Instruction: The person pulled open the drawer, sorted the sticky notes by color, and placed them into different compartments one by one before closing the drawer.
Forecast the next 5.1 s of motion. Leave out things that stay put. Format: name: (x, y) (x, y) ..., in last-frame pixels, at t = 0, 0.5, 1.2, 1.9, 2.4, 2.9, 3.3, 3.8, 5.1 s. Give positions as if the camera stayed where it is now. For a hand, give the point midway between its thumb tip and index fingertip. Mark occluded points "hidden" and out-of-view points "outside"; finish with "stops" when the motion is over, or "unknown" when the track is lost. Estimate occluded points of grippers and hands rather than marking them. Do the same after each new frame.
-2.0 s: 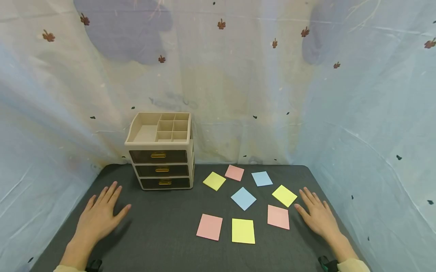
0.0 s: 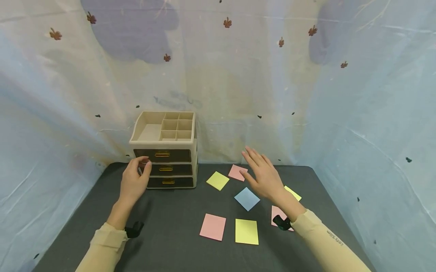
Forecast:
translucent gray drawer with gold handle: (163, 155) (163, 155) (163, 155) (164, 155) (164, 155) (164, 155) (164, 156) (163, 159) (159, 166)
left hand: (145, 160) (152, 157) (155, 155) (156, 155) (157, 155) (156, 156) (156, 158) (155, 160) (151, 172)
right hand: (239, 162) (223, 148) unknown

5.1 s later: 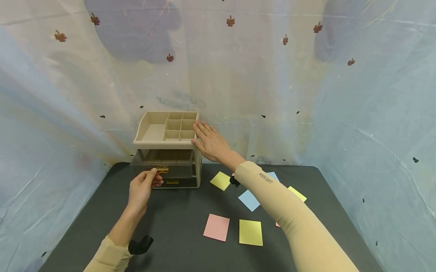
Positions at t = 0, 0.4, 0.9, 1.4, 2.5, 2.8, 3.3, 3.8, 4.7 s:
translucent gray drawer with gold handle: (163, 166) (162, 169) (161, 171) (160, 174) stops
left hand: (154, 172) (152, 176) (151, 180) (150, 184) (149, 188) (149, 188) (142, 191) (116, 180) (125, 141)
right hand: (189, 132) (189, 133) (190, 133) (190, 132) (189, 133) (190, 132) (200, 137) (214, 165) (218, 208)

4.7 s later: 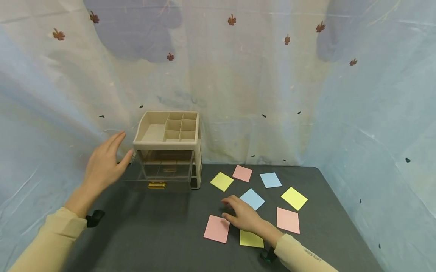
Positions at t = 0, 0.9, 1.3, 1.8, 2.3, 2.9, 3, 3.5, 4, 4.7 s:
pink sticky note pad: (217, 229) (217, 229) (217, 229) (217, 229) (216, 230) (218, 230) (218, 230) (219, 230) (220, 221) (217, 203)
left hand: (125, 142) (136, 135) stops
right hand: (219, 210) (215, 226) (216, 227) (216, 228) (217, 224) (218, 223) (219, 223) (220, 224) (222, 216) (222, 199)

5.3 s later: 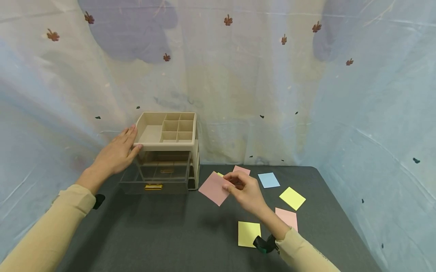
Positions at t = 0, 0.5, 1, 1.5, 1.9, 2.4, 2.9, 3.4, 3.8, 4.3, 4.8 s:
pink sticky note pad: (215, 188) (210, 177) (198, 170) (185, 164) (171, 162) (156, 166) (147, 173) (142, 176) (142, 177) stops
right hand: (220, 184) (214, 174) (204, 165) (190, 159) (175, 157) (159, 160) (146, 166) (139, 170) (140, 170) (144, 172) (144, 175)

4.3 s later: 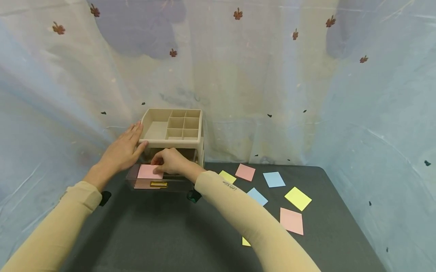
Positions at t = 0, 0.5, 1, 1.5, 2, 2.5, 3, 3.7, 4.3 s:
right hand: (148, 169) (149, 172) (145, 164) (148, 161) (166, 152) (196, 150) (222, 154) (243, 169) (246, 169)

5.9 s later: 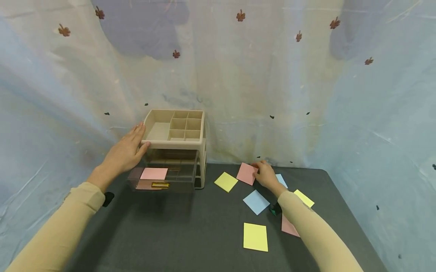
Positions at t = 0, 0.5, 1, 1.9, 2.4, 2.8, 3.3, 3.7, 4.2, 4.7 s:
pink sticky note pad: (247, 174) (245, 176) (244, 175) (240, 167) (231, 163) (219, 159) (201, 159) (188, 159) (177, 163) (172, 175)
right hand: (250, 169) (250, 170) (250, 168) (247, 162) (239, 156) (229, 152) (216, 149) (200, 148) (187, 154) (180, 162)

